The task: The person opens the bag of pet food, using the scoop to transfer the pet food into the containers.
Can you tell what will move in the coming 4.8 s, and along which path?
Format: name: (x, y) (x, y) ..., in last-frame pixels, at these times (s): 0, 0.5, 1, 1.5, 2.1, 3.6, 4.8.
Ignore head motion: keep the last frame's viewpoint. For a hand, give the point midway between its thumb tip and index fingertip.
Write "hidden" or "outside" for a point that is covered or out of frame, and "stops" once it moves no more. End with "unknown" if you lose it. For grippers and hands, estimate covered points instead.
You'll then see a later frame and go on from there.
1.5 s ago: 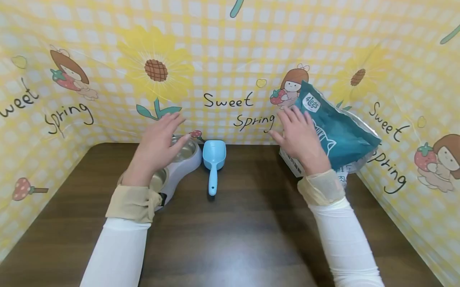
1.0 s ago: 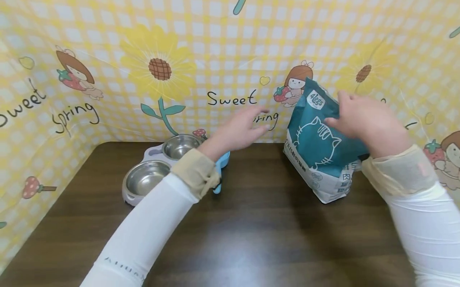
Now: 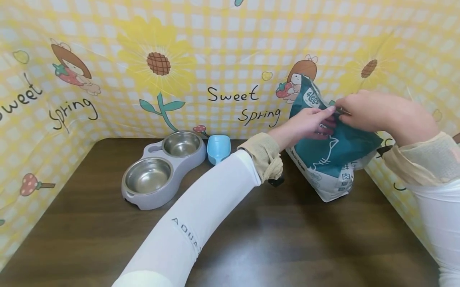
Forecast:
teal and white pet food bag: (328, 147) (328, 148) (326, 148) (316, 149) (305, 148) (308, 148) (311, 153)
left hand: (327, 116) (321, 117) (317, 116) (301, 112) (286, 115) (298, 117) (311, 124)
right hand: (331, 116) (321, 117) (319, 119) (305, 116) (291, 116) (300, 119) (302, 117)

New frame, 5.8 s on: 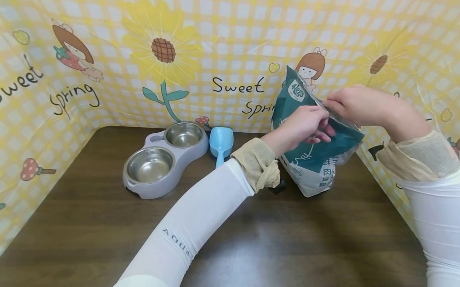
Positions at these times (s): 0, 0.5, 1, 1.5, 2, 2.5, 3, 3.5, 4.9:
teal and white pet food bag: (316, 147) (317, 146) (317, 143) (316, 141) (317, 139) (315, 138) (314, 137) (312, 137) (334, 131)
left hand: (318, 120) (313, 122) (307, 123) (302, 111) (304, 101) (299, 103) (290, 109) (289, 106) (289, 123)
right hand: (318, 109) (323, 108) (330, 102) (318, 100) (314, 99) (311, 102) (328, 92) (325, 92) (355, 79)

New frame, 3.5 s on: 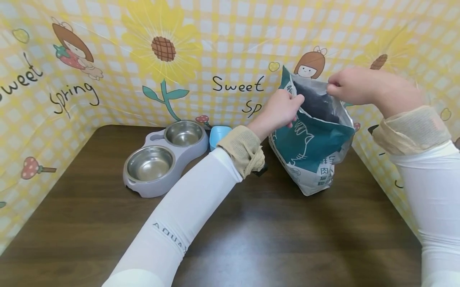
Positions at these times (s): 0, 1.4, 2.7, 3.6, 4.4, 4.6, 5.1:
teal and white pet food bag: (312, 136) (333, 130) (302, 147) (288, 141) (296, 147) (294, 145) (282, 148)
left hand: (289, 105) (289, 122) (263, 159) (242, 142) (258, 162) (254, 161) (243, 160)
right hand: (325, 91) (355, 78) (307, 158) (290, 128) (309, 152) (307, 159) (287, 152)

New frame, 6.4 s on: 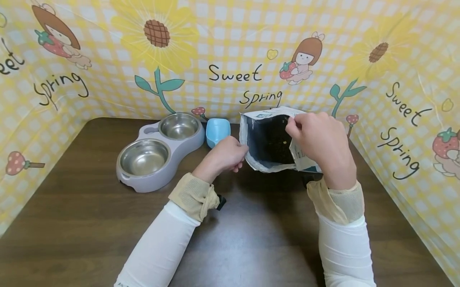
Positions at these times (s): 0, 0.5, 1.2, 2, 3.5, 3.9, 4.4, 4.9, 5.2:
left hand: (236, 155) (234, 153) (237, 149) (234, 151) (203, 147) (204, 152) (212, 162) stops
right hand: (291, 129) (296, 125) (296, 122) (306, 136) (301, 136) stops

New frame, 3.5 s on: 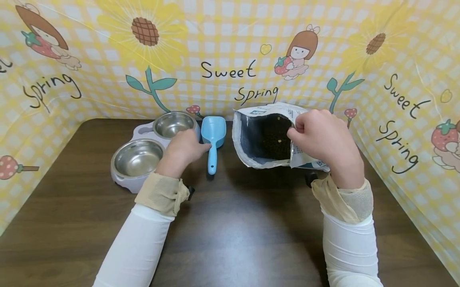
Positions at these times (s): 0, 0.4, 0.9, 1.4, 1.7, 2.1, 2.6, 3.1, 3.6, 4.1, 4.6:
light blue plastic scoop: (213, 136) (213, 136) (212, 136) (213, 135) (213, 135) (214, 138) (212, 140) (212, 138) (201, 127) (199, 118) (194, 107)
left hand: (197, 146) (198, 151) (207, 161) (208, 159) (205, 158) (201, 155) (198, 151) (197, 146) (181, 139) (174, 131) (168, 125)

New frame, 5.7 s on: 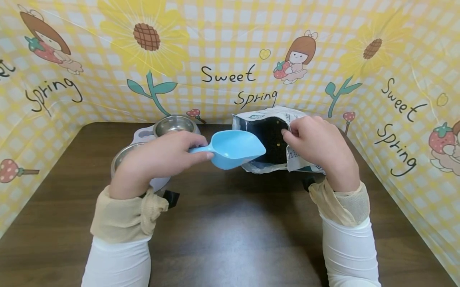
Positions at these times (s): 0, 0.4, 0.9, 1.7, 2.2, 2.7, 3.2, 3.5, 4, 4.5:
light blue plastic scoop: (232, 149) (248, 155) (255, 152) (256, 144) (257, 147) (257, 148) (260, 154) (263, 152) (263, 151) (261, 138)
left hand: (202, 158) (219, 163) (229, 157) (232, 153) (232, 154) (239, 158) (240, 161) (238, 159) (238, 158) (231, 146)
right hand: (284, 139) (284, 139) (283, 140) (282, 140) (281, 140) (281, 140) (276, 143) (277, 143) (279, 142) (283, 140)

